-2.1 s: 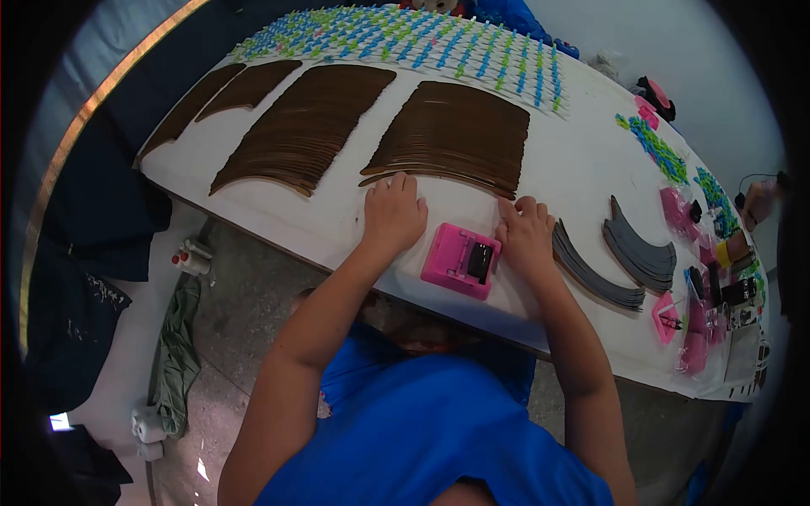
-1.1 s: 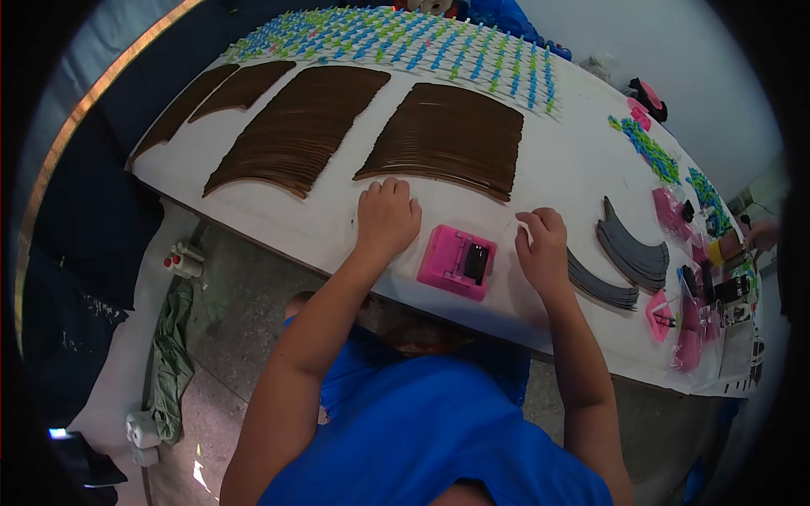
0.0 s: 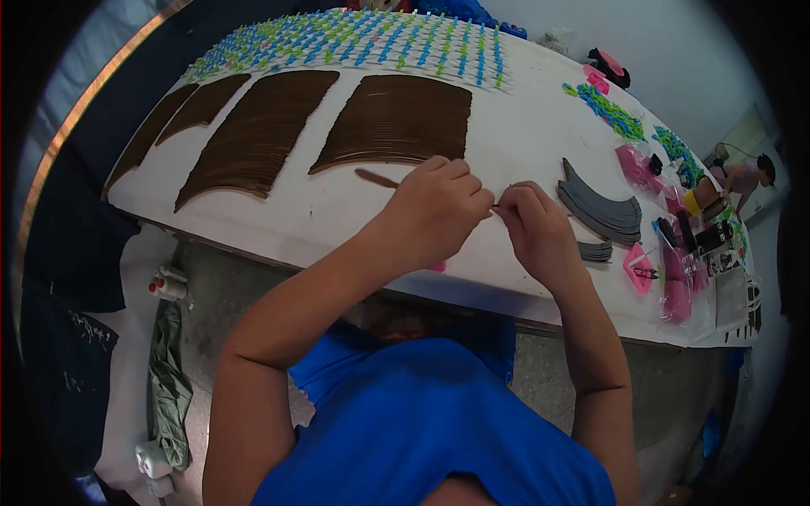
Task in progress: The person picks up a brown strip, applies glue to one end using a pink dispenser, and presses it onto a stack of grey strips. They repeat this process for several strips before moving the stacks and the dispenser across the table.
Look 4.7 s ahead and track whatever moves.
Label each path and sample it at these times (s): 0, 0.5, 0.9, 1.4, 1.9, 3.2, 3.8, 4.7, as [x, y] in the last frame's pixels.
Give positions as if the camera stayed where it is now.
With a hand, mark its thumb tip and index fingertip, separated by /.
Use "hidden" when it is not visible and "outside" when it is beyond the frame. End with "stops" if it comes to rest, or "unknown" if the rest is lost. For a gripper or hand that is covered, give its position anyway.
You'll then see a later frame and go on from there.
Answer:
curved brown leather strip: [468, 202] [379, 184] [377, 155] [379, 155] [377, 210] [450, 232] [500, 233] [474, 205]
left hand: [478, 201]/[481, 195] [405, 201]/[403, 197] [396, 196]/[402, 196] [394, 201]/[398, 203] [387, 219]/[397, 217] [408, 229]/[422, 225] [424, 228]/[434, 226] [380, 209]/[387, 195]
right hand: [501, 211]/[508, 205] [466, 211]/[464, 206] [437, 222]/[431, 213] [429, 226]/[425, 215] [448, 231]/[437, 223] [548, 258]/[539, 251] [590, 250]/[584, 240] [588, 224]/[586, 219]

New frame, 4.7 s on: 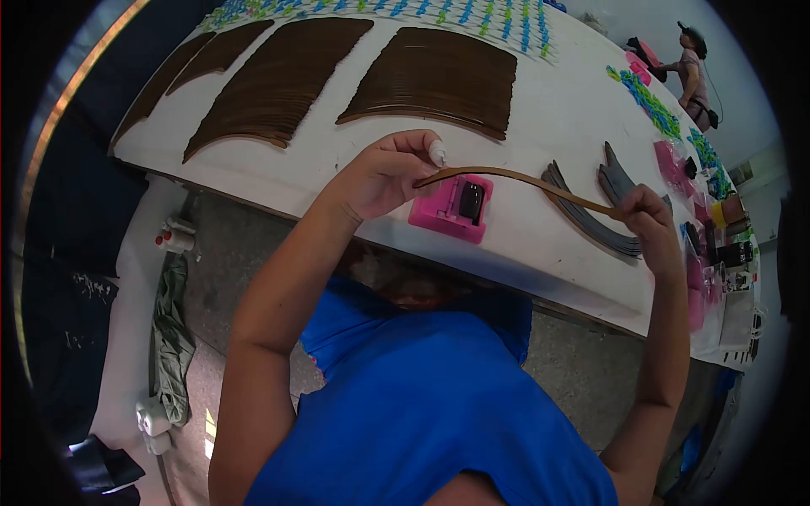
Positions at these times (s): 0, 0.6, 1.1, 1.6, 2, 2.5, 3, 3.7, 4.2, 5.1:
curved brown leather strip: [525, 178] [503, 155] [479, 124] [448, 128] [418, 126] [419, 129] [422, 131] [421, 120] stops
left hand: [424, 169]/[434, 155] [392, 159]/[399, 149] [362, 166]/[365, 154] [340, 150]/[346, 146] [372, 139]/[377, 131] [390, 166]/[394, 158] [403, 160]/[403, 142] [409, 148]/[406, 130] [387, 154]/[377, 141] [387, 151]/[377, 143]
right hand: [632, 218]/[631, 212] [610, 229]/[603, 226] [584, 206]/[591, 176] [554, 181]/[554, 171] [506, 155]/[506, 149] [495, 158]/[497, 146] [498, 177]/[492, 163] [498, 166]/[494, 149] stops

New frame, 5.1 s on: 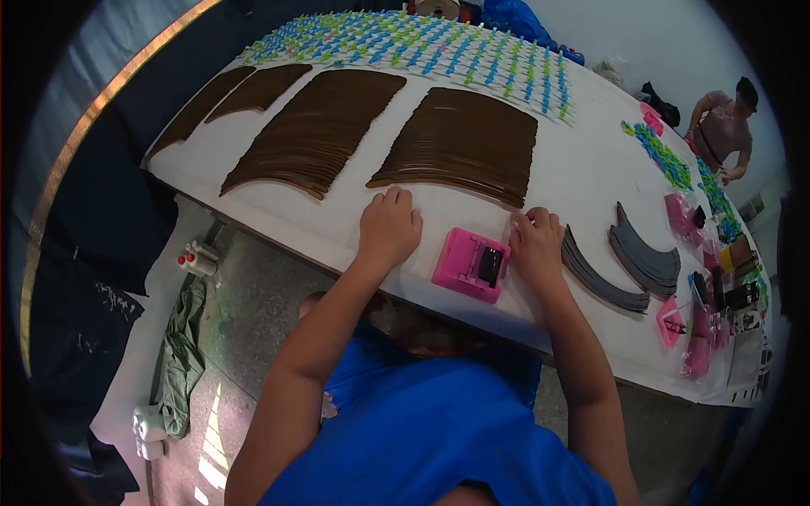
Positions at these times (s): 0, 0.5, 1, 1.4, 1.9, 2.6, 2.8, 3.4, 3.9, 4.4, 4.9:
pink roller glue dispenser: [472, 264] [472, 264] [472, 264] [472, 264] [472, 264] [472, 264] [472, 264] [469, 263] [472, 262] [495, 278] [517, 289]
narrow stack of curved grey strips: [596, 282] [619, 296] [609, 295] [606, 295] [604, 296] [598, 286] stops
small pink tray with tools: [670, 323] [670, 323] [670, 323] [670, 323] [670, 323] [670, 323] [670, 323] [672, 322] [668, 320] [695, 342] [709, 358]
left hand: [416, 213]/[407, 205] [333, 163]/[331, 140] [422, 187]/[425, 157] [434, 239]/[438, 200] [501, 313]/[524, 271] [407, 327]/[421, 286] [444, 293]/[461, 248] [453, 295]/[452, 221] [462, 298]/[454, 221] [480, 307]/[481, 236] [501, 320]/[506, 250]
right hand: [519, 233]/[517, 216] [544, 257]/[548, 243] [584, 289]/[592, 276] [582, 289]/[592, 278] [584, 289]/[594, 279] [582, 290]/[590, 278] [582, 290]/[590, 275] [654, 323]/[666, 314] [659, 336]/[664, 326] [685, 355]/[688, 346] [706, 362]/[706, 357]

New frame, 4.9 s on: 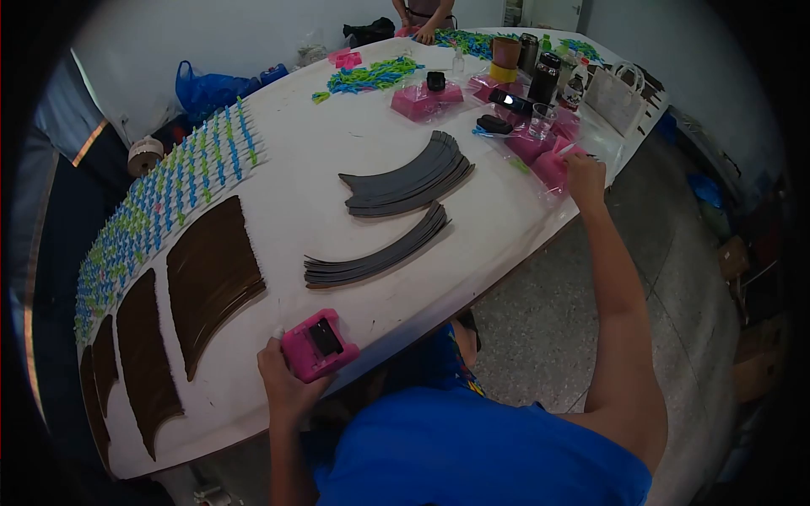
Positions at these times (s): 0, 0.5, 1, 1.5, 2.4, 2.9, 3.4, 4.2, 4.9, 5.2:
pink roller glue dispenser: [316, 345] [328, 338] [332, 335] [389, 288] [383, 284] [389, 283] [378, 285] [369, 288] [378, 284] [385, 284]
narrow stack of curved grey strips: [383, 257] [383, 257] [375, 255] [401, 229] [415, 234] [403, 232] stops
left hand: [333, 375]/[277, 334] [344, 371]/[289, 327] [346, 367]/[292, 324] [396, 320]/[353, 270] [384, 311]/[353, 271] [391, 318]/[349, 264] [392, 316]/[342, 269] [384, 320]/[333, 277] [393, 315]/[345, 277] [397, 315]/[350, 277]
right hand: [569, 163]/[565, 159] [491, 180]/[490, 155] [395, 261]/[382, 244] [418, 237]/[412, 220] [428, 239]/[413, 219] [422, 239]/[411, 220] [421, 237]/[417, 226] stops

